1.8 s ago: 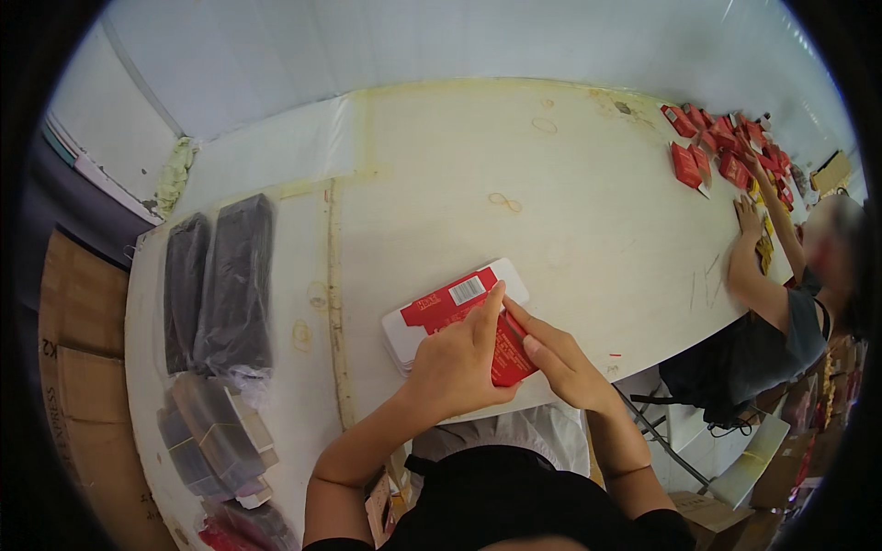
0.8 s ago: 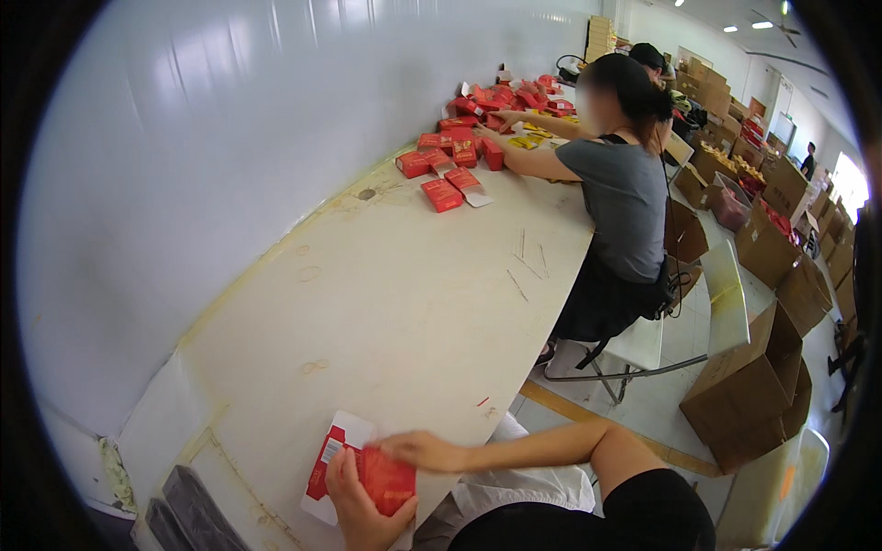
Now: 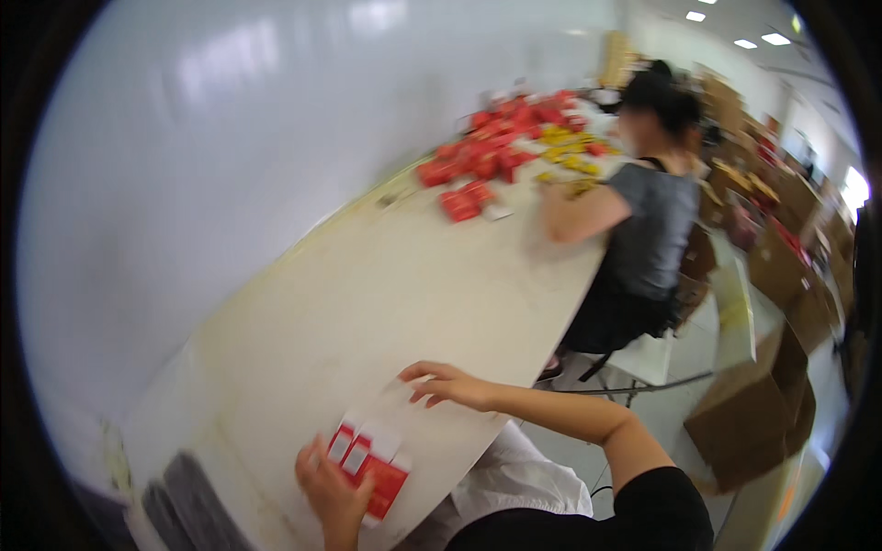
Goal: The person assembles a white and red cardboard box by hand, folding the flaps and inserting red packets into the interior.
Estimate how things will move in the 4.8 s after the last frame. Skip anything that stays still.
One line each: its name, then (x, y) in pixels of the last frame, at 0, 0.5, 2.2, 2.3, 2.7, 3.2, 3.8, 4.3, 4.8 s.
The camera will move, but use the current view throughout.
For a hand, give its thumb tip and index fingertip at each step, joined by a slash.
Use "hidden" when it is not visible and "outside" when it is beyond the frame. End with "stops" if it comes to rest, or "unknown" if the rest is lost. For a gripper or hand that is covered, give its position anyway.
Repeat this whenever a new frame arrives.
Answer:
red and white cardboard box: (372, 472) (380, 476) (447, 476) (448, 476) (450, 478) (453, 465) (439, 436) (472, 198) hidden
red and white cardboard box: (340, 444) (340, 444) (340, 444) (340, 444) (340, 444) (340, 444) (340, 444) (340, 444) (352, 457)
left hand: (369, 475)/(312, 441) (412, 476)/(360, 444) (469, 493)/(423, 431) (470, 492)/(424, 431) (471, 490)/(430, 430) (475, 477)/(429, 427) (460, 448)/(387, 398) (401, 470)/(343, 421) (393, 472)/(337, 423)
right hand: (412, 388)/(399, 379) (417, 472)/(396, 438) (437, 461)/(417, 446) (437, 460)/(417, 446) (434, 456)/(414, 444) (437, 451)/(418, 438) (433, 441)/(414, 409) (509, 228)/(496, 235) (457, 363)/(447, 359)

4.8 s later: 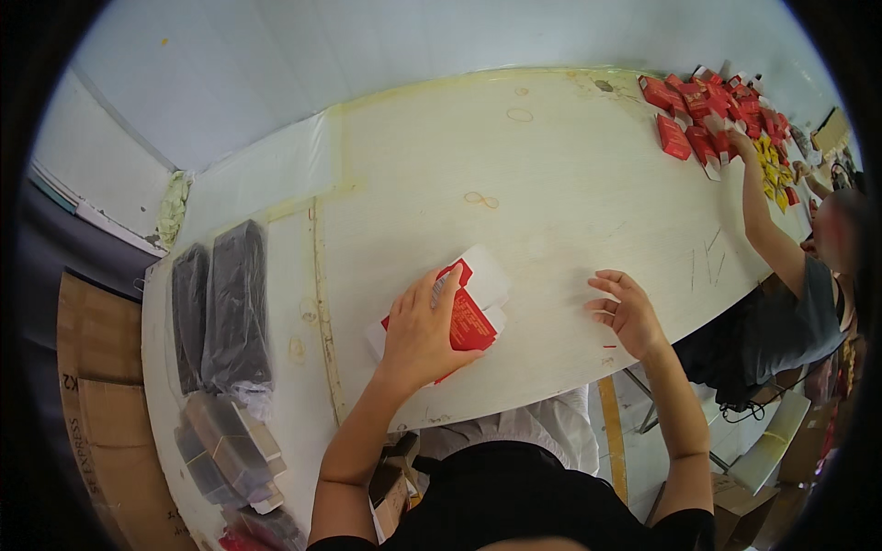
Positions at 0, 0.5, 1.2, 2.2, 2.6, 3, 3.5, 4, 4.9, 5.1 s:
red and white cardboard box: (455, 317) (513, 359) (526, 364) (592, 321) (700, 183) stops
red and white cardboard box: hidden (433, 314) (433, 314) (433, 314) (454, 321) (481, 342) (507, 363) (516, 366) (655, 224) (667, 152)
red and white cardboard box: hidden hidden hidden hidden hidden (429, 317) (429, 317) (429, 317) (429, 317) (446, 323)
left hand: (478, 352)/(458, 269) (524, 390)/(509, 309) (532, 397)/(515, 296) (521, 385)/(484, 287) (471, 356)/(451, 276) (491, 372)/(458, 282) (513, 394)/(497, 323) (520, 397)/(498, 309) (492, 374)/(455, 276) (467, 360)/(444, 278)
right hand: (611, 283)/(598, 270) (545, 326)/(531, 301) (537, 359)/(526, 315) (644, 289)/(623, 261) (669, 244)/(651, 233) (565, 320)/(545, 283) (522, 338)/(509, 303) (528, 357)/(513, 313) (687, 238)/(666, 218) (706, 221)/(696, 215)

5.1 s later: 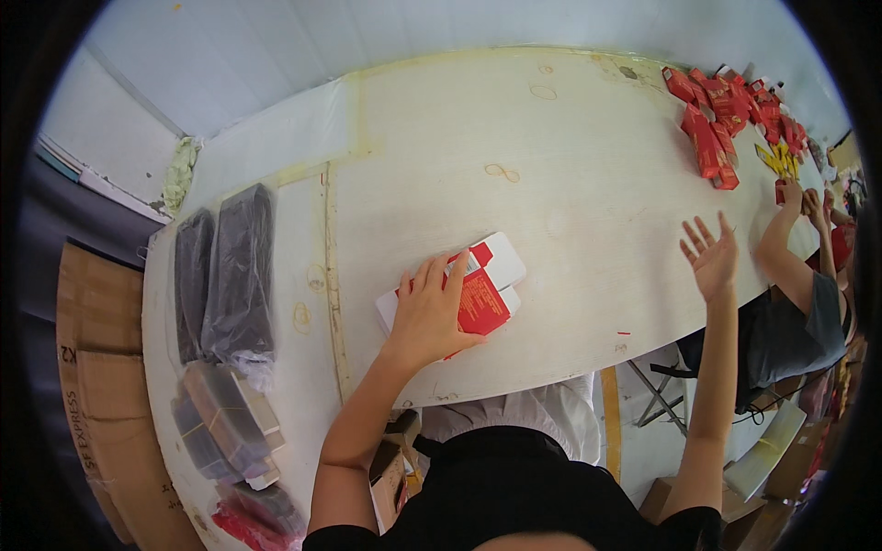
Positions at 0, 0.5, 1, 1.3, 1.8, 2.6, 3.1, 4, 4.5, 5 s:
red and white cardboard box: (466, 296) (525, 324) (533, 335) (535, 343) (544, 347) (542, 342) (558, 330) (703, 145) stops
red and white cardboard box: hidden (452, 286) (452, 286) (452, 286) (452, 286) (452, 286) (452, 286) (560, 307) (560, 328) (554, 333)
left hand: (478, 338)/(459, 252) (514, 370)/(491, 261) (529, 374)/(518, 289) (534, 383)/(520, 306) (541, 389)/(519, 284) (542, 373)/(511, 281) (541, 361)/(496, 256) (531, 361)/(514, 262) (542, 373)/(531, 278) (544, 389)/(533, 282)
right hand: (723, 217)/(712, 211) (590, 316)/(566, 264) (541, 318)/(527, 283) (542, 343)/(528, 292) (552, 335)/(536, 295) (569, 319)/(524, 294) (604, 299)/(586, 270) (575, 308)/(551, 273) (539, 333)/(530, 279) (546, 345)/(534, 293)

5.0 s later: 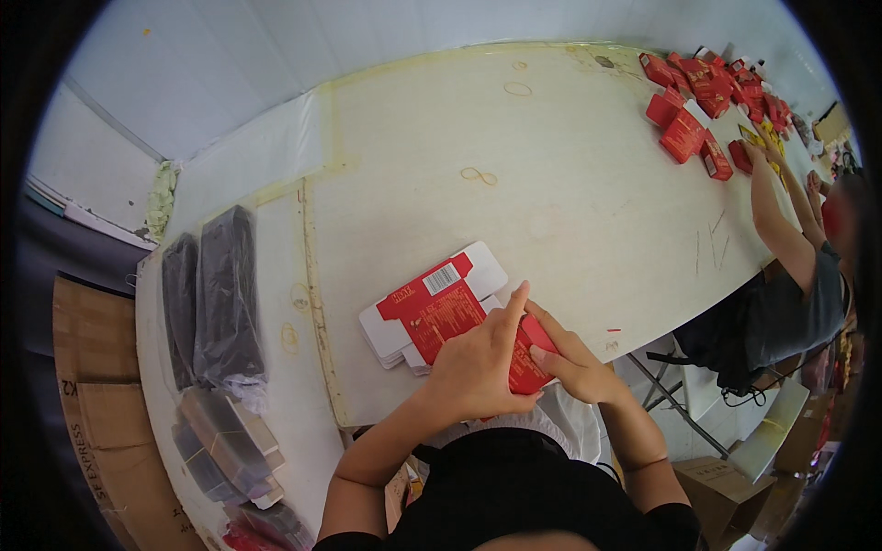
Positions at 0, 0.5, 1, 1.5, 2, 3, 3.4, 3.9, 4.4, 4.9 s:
red and white cardboard box: (529, 355) (520, 362) (649, 159) stops
red and white cardboard box: (431, 306) (431, 306) (431, 306) (445, 312) (479, 331) (516, 355) (521, 357) (521, 357) (707, 205) (707, 205)
red and white cardboard box: hidden hidden hidden hidden (430, 313) (430, 313) (430, 313) (430, 313) (430, 313) (463, 335)
left hand: (535, 394)/(516, 287) (529, 395)/(524, 296) (484, 358)/(450, 264) (454, 352)/(436, 266) (489, 363)/(465, 269) (526, 381)/(501, 291) (528, 390)/(507, 298) (538, 375)/(509, 288) (470, 347)/(435, 264) (487, 366)/(451, 271)
right hand: (534, 351)/(518, 298) (517, 373)/(512, 314) (701, 203)/(684, 196) (620, 255)/(612, 237) (573, 307)/(564, 264) (532, 333)/(513, 299) (537, 338)/(518, 300) (530, 339)/(518, 304) (723, 191)/(707, 183) (614, 272)/(590, 242)

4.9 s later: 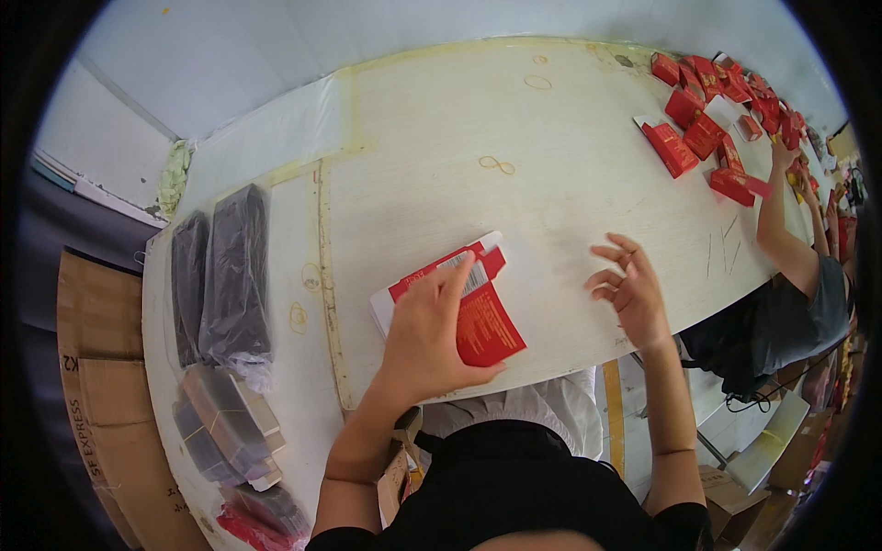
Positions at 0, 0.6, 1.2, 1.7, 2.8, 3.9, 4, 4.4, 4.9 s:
red and white cardboard box: (478, 317) (526, 341) (530, 341) (530, 345) (631, 90) stops
red and white cardboard box: (409, 285) (409, 285) (409, 285) (409, 285) (487, 302) (524, 339) (526, 339) (521, 345) (673, 216)
left hand: (498, 354)/(467, 255) (534, 374)/(522, 294) (534, 378)/(509, 287) (542, 371)/(511, 285) (505, 351)/(479, 250) (532, 377)/(507, 289) (533, 377)/(508, 288) (531, 375)/(508, 283) (503, 346)/(460, 248)
right hand: (629, 265)/(605, 236) (545, 313)/(533, 276) (539, 332)/(526, 290) (534, 343)/(521, 302) (571, 302)/(558, 261) (538, 332)/(523, 292) (539, 332)/(523, 291) (532, 346)/(521, 296) (687, 239)/(664, 219)

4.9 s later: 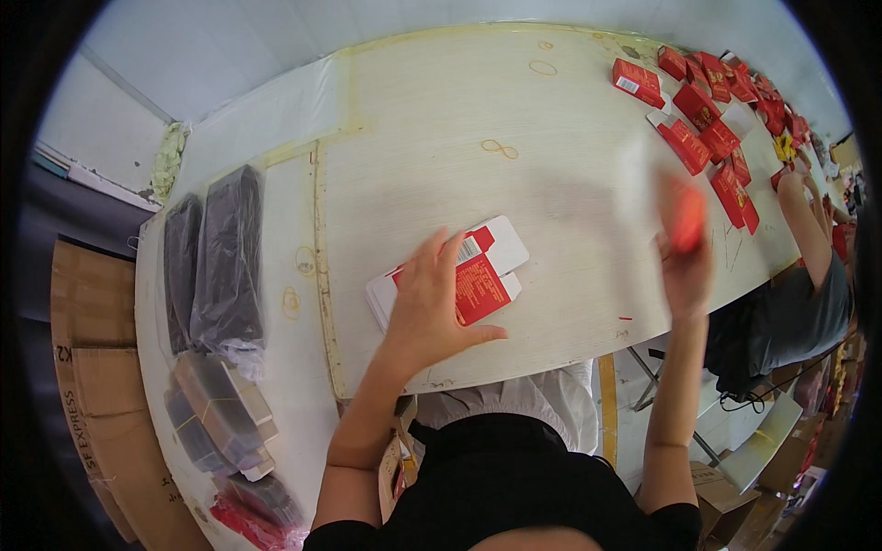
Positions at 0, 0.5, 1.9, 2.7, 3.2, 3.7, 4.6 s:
red and white cardboard box: (681, 209) (706, 120) (706, 120) (706, 120) (706, 120) hidden hidden
red and white cardboard box: (462, 281) (474, 278) (534, 333) (541, 338) (534, 341) (729, 161) hidden
red and white cardboard box: hidden hidden (442, 280) (442, 280) (442, 280) (442, 280) (507, 306)
left hand: (504, 335)/(462, 231) (478, 328)/(462, 233) (537, 375)/(529, 296) (545, 375)/(534, 279) (542, 369)/(528, 275) (474, 324)/(452, 236) (527, 347)/(515, 249)
right hand: (692, 234)/(670, 213) (623, 256)/(605, 239) (554, 302)/(548, 267) (551, 340)/(540, 287) (538, 347)/(533, 300) (745, 207)/(733, 192) (554, 288)/(560, 227)

